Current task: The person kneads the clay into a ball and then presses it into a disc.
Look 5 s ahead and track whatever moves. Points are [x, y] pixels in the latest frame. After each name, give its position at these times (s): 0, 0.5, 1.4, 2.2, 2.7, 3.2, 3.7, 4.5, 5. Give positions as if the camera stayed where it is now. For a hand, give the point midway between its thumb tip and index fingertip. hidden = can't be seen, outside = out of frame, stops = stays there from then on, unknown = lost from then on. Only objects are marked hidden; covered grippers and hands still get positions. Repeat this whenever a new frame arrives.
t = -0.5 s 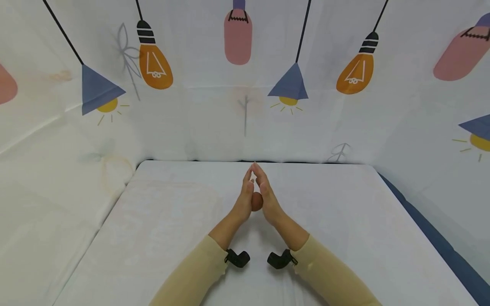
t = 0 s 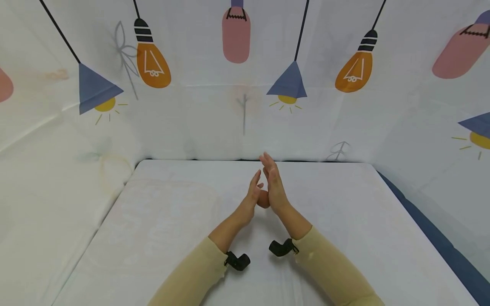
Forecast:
left hand: [260, 177] [254, 172] [256, 172] [252, 170] [245, 170] [256, 176] [251, 172] [252, 173] [256, 175]
right hand: [269, 161] [259, 167] [272, 159] [260, 168] [260, 169] [267, 162] [257, 168] [263, 167] [263, 164]

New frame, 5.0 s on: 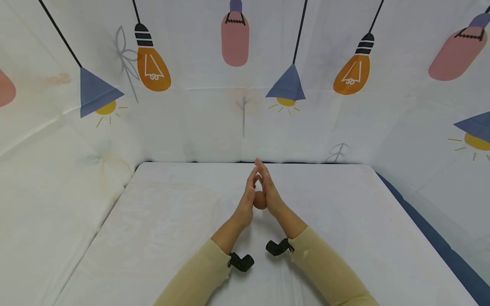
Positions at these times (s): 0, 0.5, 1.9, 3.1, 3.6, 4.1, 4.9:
left hand: [255, 177] [245, 170] [247, 173] [255, 176] [242, 171] [251, 175] [247, 171]
right hand: [263, 166] [251, 174] [251, 171] [263, 163] [250, 175] [265, 164] [252, 173]

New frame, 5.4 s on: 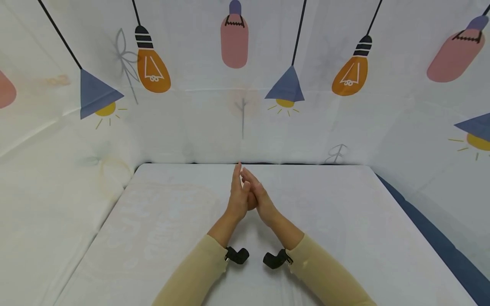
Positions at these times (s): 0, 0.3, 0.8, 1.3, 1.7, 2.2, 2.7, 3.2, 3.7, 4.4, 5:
left hand: [244, 173] [252, 176] [257, 179] [250, 175] [248, 173] [254, 180] [254, 181] [241, 172] [247, 176] [253, 179] [247, 174]
right hand: [251, 175] [262, 166] [265, 164] [257, 172] [257, 173] [265, 164] [256, 166] [245, 175] [257, 169] [259, 167] [254, 172]

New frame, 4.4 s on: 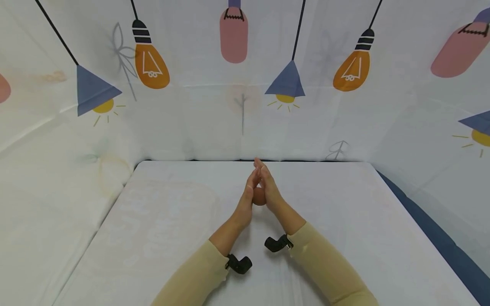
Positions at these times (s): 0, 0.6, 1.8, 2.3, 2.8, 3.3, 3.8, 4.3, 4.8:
left hand: [254, 176] [247, 171] [248, 171] [243, 170] [257, 179] [250, 174] [246, 170] [256, 177] [260, 181]
right hand: [259, 163] [255, 169] [251, 169] [255, 168] [262, 159] [257, 165] [252, 170] [263, 159] [263, 160]

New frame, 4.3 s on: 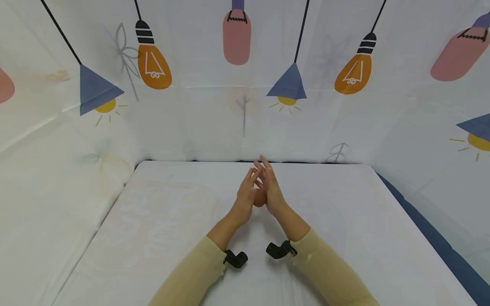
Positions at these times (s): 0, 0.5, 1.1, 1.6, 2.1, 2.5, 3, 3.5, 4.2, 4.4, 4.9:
left hand: [258, 178] [262, 182] [249, 173] [253, 176] [259, 182] [250, 176] [245, 170] [252, 177] [255, 180] [250, 177] [243, 172]
right hand: [265, 161] [265, 161] [254, 170] [261, 166] [262, 161] [255, 167] [250, 173] [264, 163] [260, 166] [257, 170] [254, 171]

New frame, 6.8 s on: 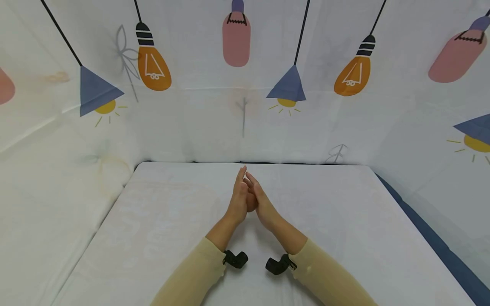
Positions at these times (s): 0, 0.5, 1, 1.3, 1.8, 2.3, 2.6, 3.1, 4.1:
brown clay ball: [251, 202] [261, 201] [261, 199] [257, 201] [253, 203] [251, 205] [253, 204] [273, 190] [324, 175]
left hand: [245, 174] [258, 181] [259, 184] [254, 182] [246, 178] [242, 177] [243, 176] [236, 175] [216, 176]
right hand: [251, 177] [265, 165] [263, 166] [258, 173] [253, 178] [248, 182] [251, 182] [277, 168] [317, 162]

